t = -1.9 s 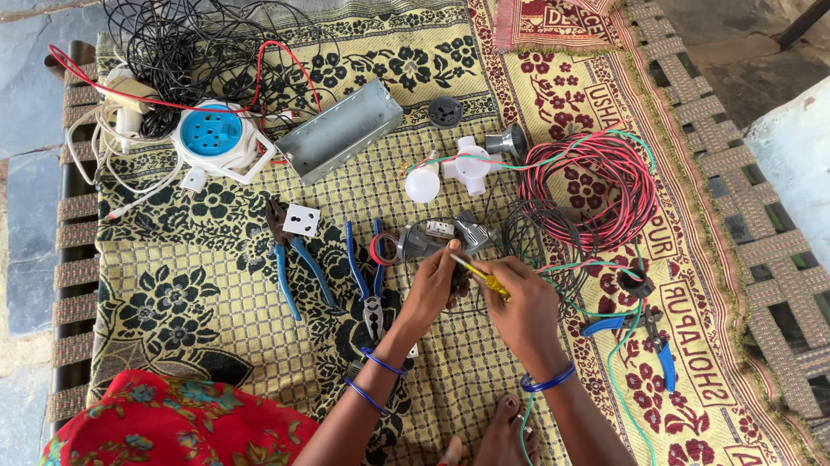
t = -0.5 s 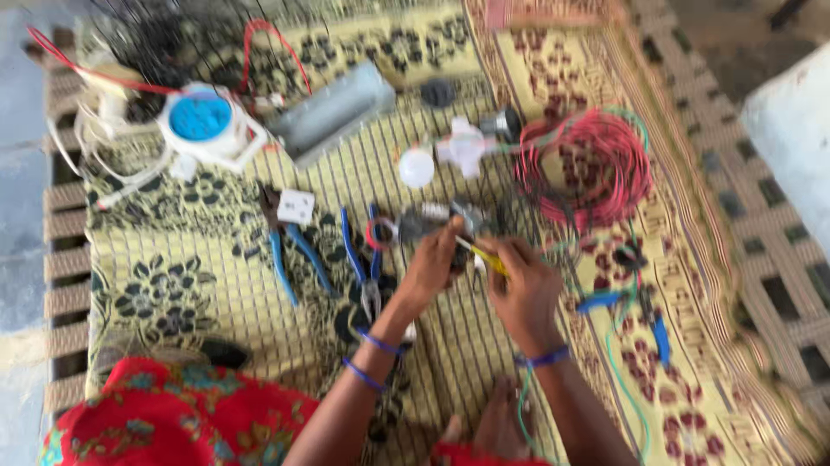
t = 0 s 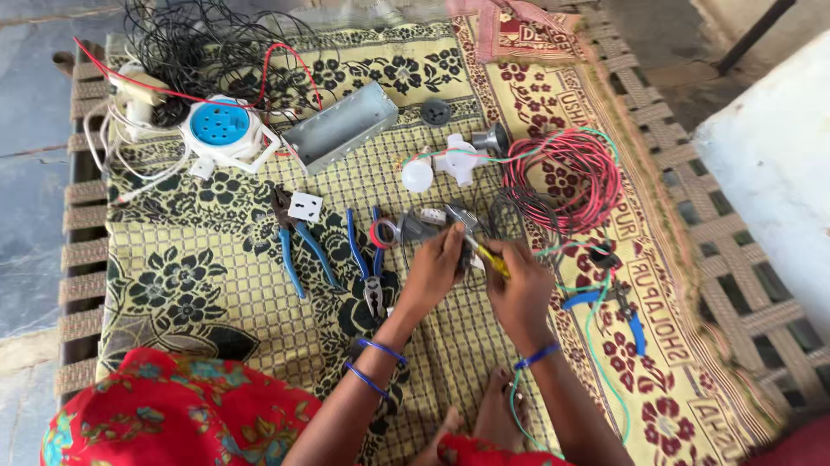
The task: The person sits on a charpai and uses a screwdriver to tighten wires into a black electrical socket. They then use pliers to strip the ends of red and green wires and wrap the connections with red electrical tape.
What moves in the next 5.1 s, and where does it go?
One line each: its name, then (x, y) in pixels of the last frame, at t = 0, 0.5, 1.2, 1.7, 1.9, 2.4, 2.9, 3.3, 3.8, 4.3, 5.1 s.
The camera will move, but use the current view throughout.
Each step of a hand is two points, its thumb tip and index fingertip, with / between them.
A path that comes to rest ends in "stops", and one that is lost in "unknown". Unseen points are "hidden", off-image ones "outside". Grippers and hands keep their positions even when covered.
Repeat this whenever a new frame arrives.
yellow screwdriver: (488, 255) (457, 247) (433, 242) (437, 229) (435, 233) (439, 260) (438, 232) (474, 207) (460, 213) (478, 192) (431, 200)
small black socket piece: (464, 254) (436, 242) (430, 237) (425, 234) (420, 237) (434, 263) (427, 240) (395, 217) hidden hidden hidden
twisted red and green wires: (564, 247) hidden hidden hidden hidden hidden hidden (533, 261) (505, 270) (486, 249) (467, 253)
black round socket cap: (603, 256) (572, 290) (583, 292) (578, 303) (579, 302) (585, 295) (579, 300) (599, 319) (574, 328) (562, 326) (545, 313)
left hand: (460, 227)/(466, 252) (455, 257)/(458, 228) (441, 262)/(454, 231) (434, 251)/(444, 218) (433, 257)/(444, 226) (430, 284)/(456, 262) (424, 257)/(437, 237) (422, 225)/(420, 221) (455, 240)/(458, 239) (440, 226)/(447, 228) (420, 209)/(430, 205)
right hand: (491, 257)/(490, 244) (468, 250)/(475, 240) (464, 260)/(474, 246) (454, 249)/(471, 242) (453, 255)/(457, 245) (460, 289)/(464, 287) (449, 262)/(465, 254) (484, 244)/(481, 237) (468, 243)/(469, 246) (480, 215)/(490, 224) (429, 231)/(442, 225)

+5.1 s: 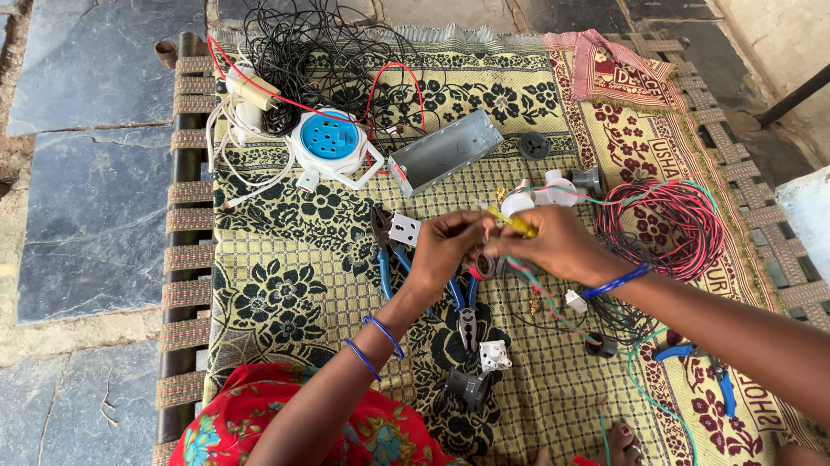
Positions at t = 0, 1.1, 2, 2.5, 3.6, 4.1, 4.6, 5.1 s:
red electrical tape roll: (481, 267) (481, 267) (481, 267) (481, 267) (481, 267) (481, 267) (484, 221) (474, 223)
twisted red and green wires: (529, 277) (488, 250) (471, 283) (458, 316) (460, 282) (446, 268) (458, 270) (470, 281)
black round socket cap: (600, 346) (573, 325) (555, 341) (543, 352) (543, 352) (535, 330) hidden hidden
left hand: (483, 226)/(491, 222) (443, 209)/(449, 213) (460, 225)/(467, 229) (455, 275)/(449, 283) (442, 250)/(436, 246) (412, 241)/(410, 237) (430, 233)/(427, 224) (462, 239)/(465, 209)
right hand: (493, 251)/(501, 244) (525, 233)/(523, 224) (552, 304)/(548, 294) (540, 313)/(542, 298) (503, 239)/(510, 229) (484, 238)/(471, 228) (484, 218)/(482, 214) (478, 228)/(468, 240)

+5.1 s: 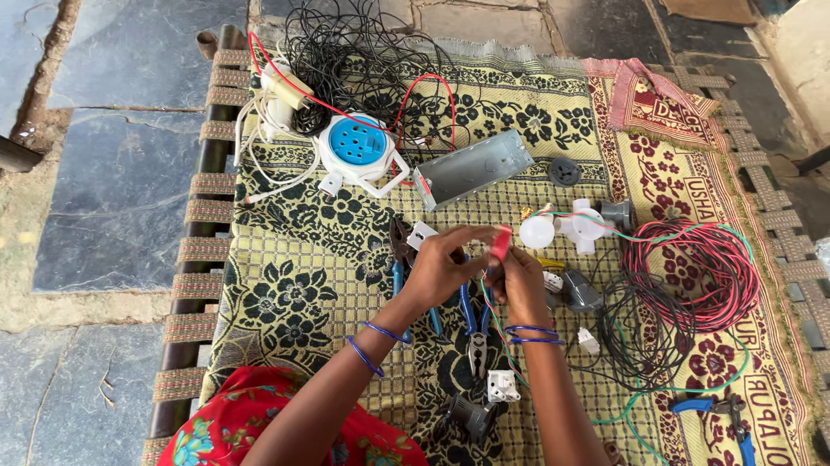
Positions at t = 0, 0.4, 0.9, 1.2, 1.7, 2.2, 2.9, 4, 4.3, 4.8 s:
red electrical tape roll: (501, 245) (499, 245) (505, 243) (518, 246) (500, 245) (498, 248) (487, 252) (468, 306) stops
left hand: (487, 261)/(494, 230) (477, 252)/(484, 244) (486, 258)/(490, 249) (489, 259)/(489, 228) (483, 257)/(486, 244) (479, 251)/(484, 246) (466, 266)/(479, 254) (486, 286)/(505, 278) (481, 283)/(477, 287) (478, 282)/(473, 282)
right hand: (503, 248)/(491, 260) (502, 249)/(497, 268) (511, 252)/(509, 264) (527, 252)/(517, 274) (507, 248)/(501, 274) (506, 250)/(502, 274) (495, 252)/(489, 279) (490, 283)/(484, 274) (487, 290)/(482, 285) (481, 296)/(478, 292)

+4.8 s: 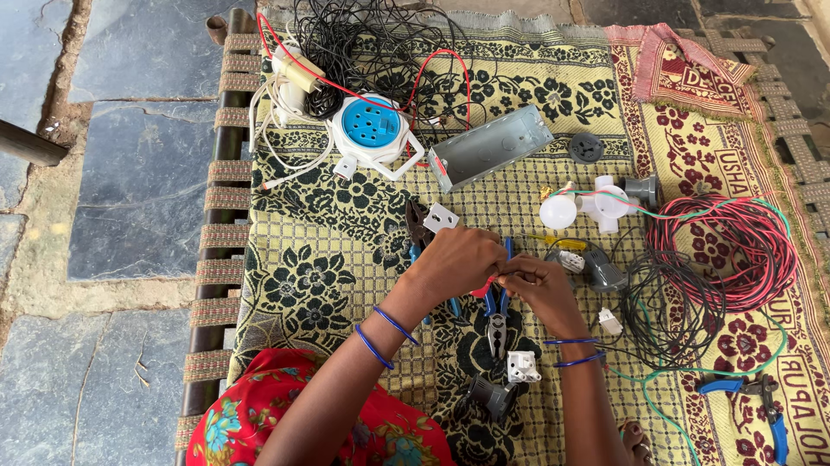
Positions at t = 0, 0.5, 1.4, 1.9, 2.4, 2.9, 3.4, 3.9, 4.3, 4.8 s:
red electrical tape roll: (484, 285) (486, 292) (533, 244) (523, 260) (535, 245) (516, 241) (500, 220) (497, 219) (475, 236) (453, 251)
twisted red and green wires: hidden hidden (540, 237) (528, 241) (546, 225) (522, 240) (490, 254) (482, 267) (498, 252) (495, 280)
left hand: (498, 264)/(493, 264) (492, 274)/(498, 248) (523, 255)/(535, 207) (532, 268)/(538, 245) (515, 242)/(523, 208) (507, 236)/(519, 230) (492, 207)/(498, 199) (487, 208)/(498, 181) (464, 229)/(495, 215) (465, 264)/(445, 241)
right hand: (501, 279)/(498, 275) (502, 285)/(503, 283) (564, 249)/(576, 248) (555, 253)/(570, 252) (558, 243)/(558, 225) (540, 253)/(533, 242) (511, 262)/(504, 252) (501, 271)/(492, 263) (485, 251)/(503, 241) (498, 243)/(505, 237)

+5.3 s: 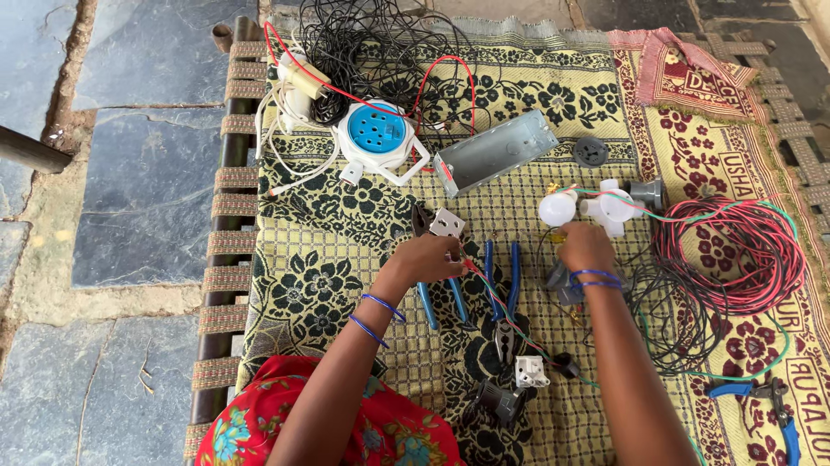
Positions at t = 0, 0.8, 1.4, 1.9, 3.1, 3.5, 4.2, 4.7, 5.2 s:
yellow screwdriver: (556, 236) (584, 273) (485, 279) (473, 273) (476, 274) (480, 280) (497, 270) (512, 262) (516, 249)
twisted red and green wires: (493, 293) (488, 302) (486, 299) (471, 271) (464, 271) (459, 268) (491, 307) (469, 292) (481, 263)
white square socket plate: (446, 224) (446, 224) (446, 224) (446, 224) (446, 224) (446, 224) (462, 227) (457, 241) (457, 241)
left hand: (461, 271)/(453, 259) (460, 267)/(460, 263) (458, 264)/(462, 261) (457, 265)/(462, 256) (457, 280)/(469, 258) (455, 282)/(464, 227) (443, 295)/(454, 238) (445, 291)/(462, 266) (464, 275)/(462, 274)
right hand: (564, 246)/(557, 232) (593, 280)/(587, 274) (490, 286)/(499, 281) (476, 287)/(484, 282) (472, 274)/(472, 277) (482, 271)/(475, 276) (738, 219)/(735, 205) (476, 259)/(479, 267) (494, 262)/(492, 261)

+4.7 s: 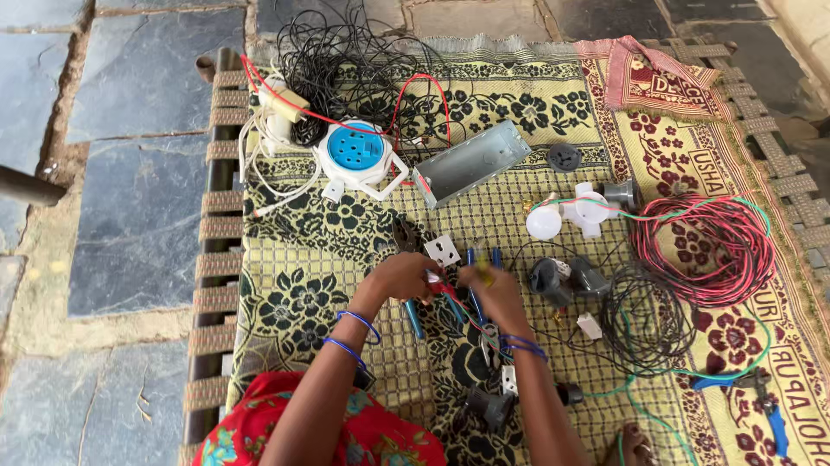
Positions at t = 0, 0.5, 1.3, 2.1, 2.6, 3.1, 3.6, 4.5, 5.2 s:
yellow screwdriver: (484, 269) (502, 260) (519, 246) (522, 250) (520, 247) (523, 254) (527, 249) (518, 250) (525, 247)
red electrical tape roll: hidden hidden (405, 236) (384, 226) (371, 219) stops
twisted red and green wires: (456, 300) (467, 271) (501, 244) (491, 254) stops
black round socket cap: (569, 393) (569, 393) (548, 376) hidden hidden hidden hidden hidden (529, 357)
left hand: (434, 301)/(449, 275) (449, 284)/(448, 283) (406, 229)/(406, 231) (389, 205)/(366, 207) (490, 260)/(482, 257) (474, 249)/(477, 246) (479, 252)/(481, 253) (480, 257)/(478, 257) (485, 244)/(486, 248)
right hand: (461, 268)/(466, 275) (480, 269)/(478, 268) (493, 255)/(492, 261) (516, 241)/(496, 245) (509, 249)/(496, 241) (488, 263)/(491, 258) (499, 263)/(493, 261) (506, 268)/(495, 278) (503, 259)/(497, 261)

